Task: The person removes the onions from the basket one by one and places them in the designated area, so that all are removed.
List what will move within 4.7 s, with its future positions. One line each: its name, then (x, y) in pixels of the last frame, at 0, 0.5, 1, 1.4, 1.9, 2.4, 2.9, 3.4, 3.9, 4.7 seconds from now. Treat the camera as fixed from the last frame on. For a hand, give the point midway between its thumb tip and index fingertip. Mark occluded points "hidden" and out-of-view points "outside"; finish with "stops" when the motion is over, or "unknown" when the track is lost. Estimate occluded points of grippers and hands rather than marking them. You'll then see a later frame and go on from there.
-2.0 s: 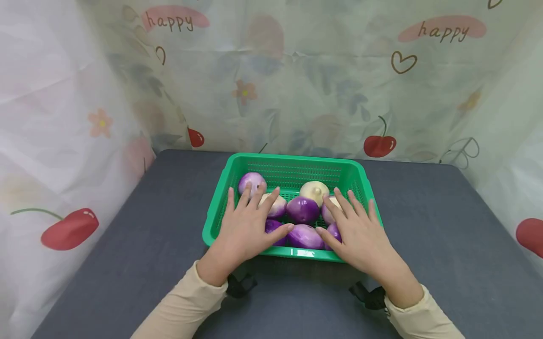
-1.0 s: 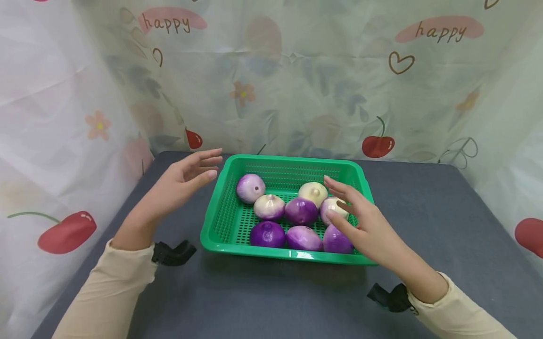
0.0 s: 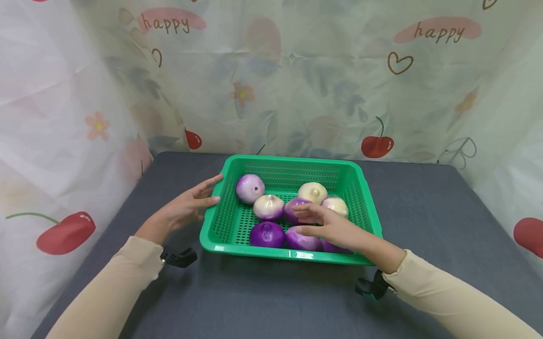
dark purple onion: (303, 239) (295, 236) (292, 236) (293, 237) (299, 224) (357, 196) (400, 159) (396, 165) (388, 183) (385, 187)
right hand: (293, 217) (288, 230) (285, 231) (286, 232) (295, 218) (355, 189) (400, 157) (393, 162) (387, 179) (384, 184)

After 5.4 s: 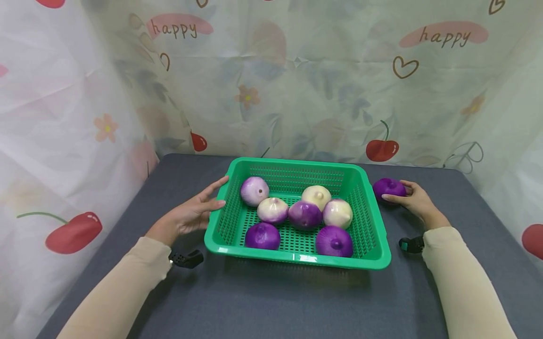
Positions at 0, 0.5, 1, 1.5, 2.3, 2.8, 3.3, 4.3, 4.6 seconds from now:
light purple onion: (334, 242) (334, 242) (334, 242) (334, 242) (323, 241) (309, 242) (309, 239) (381, 166) (418, 153)
right hand: (389, 187) (390, 185) (392, 155) (348, 184) (317, 228) (308, 237) (306, 234) (382, 165) (419, 156)

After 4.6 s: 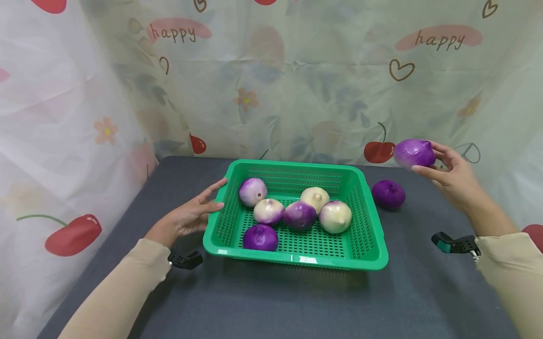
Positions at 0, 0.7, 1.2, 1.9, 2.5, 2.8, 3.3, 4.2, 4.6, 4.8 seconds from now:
light purple onion: (414, 154) (427, 185) (421, 194) stops
right hand: (415, 157) (424, 183) (419, 190) (419, 191) (417, 191) (420, 189) (418, 145) (310, 166) (296, 189) (294, 197)

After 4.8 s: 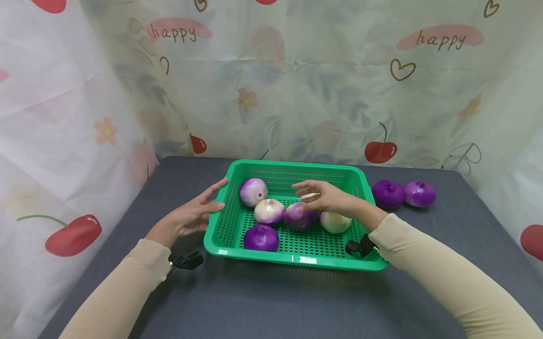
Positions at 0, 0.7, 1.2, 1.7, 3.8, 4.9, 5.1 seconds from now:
half purple, half white onion: (300, 217) (294, 230) (299, 209) (328, 177) hidden (459, 194) (456, 195)
right hand: (295, 197) (291, 224) (295, 206) (323, 174) unknown

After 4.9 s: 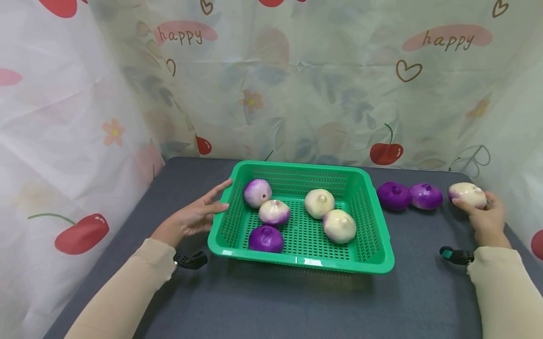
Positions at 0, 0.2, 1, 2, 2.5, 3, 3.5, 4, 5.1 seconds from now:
purple onion with a pale patch: (266, 240) (266, 240) (266, 240) (266, 240) (266, 240) (266, 240) (266, 240) (266, 240) (284, 192)
right hand: (462, 194) (461, 196) (457, 197) (463, 193) (436, 143) (340, 136) (278, 185) (263, 228) (283, 193)

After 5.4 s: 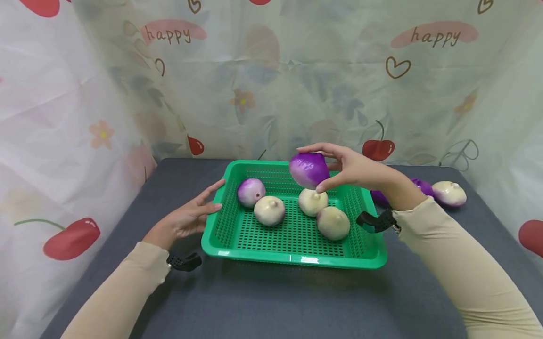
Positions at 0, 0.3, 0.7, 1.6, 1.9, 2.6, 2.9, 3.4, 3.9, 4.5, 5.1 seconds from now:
purple onion with a pale patch: (309, 170) (350, 161) (401, 166) (399, 215) (396, 217) stops
right hand: (307, 171) (346, 163) (395, 166) (395, 210) (392, 213) (391, 214) (392, 213) (395, 208) (391, 178) (346, 184) (322, 197)

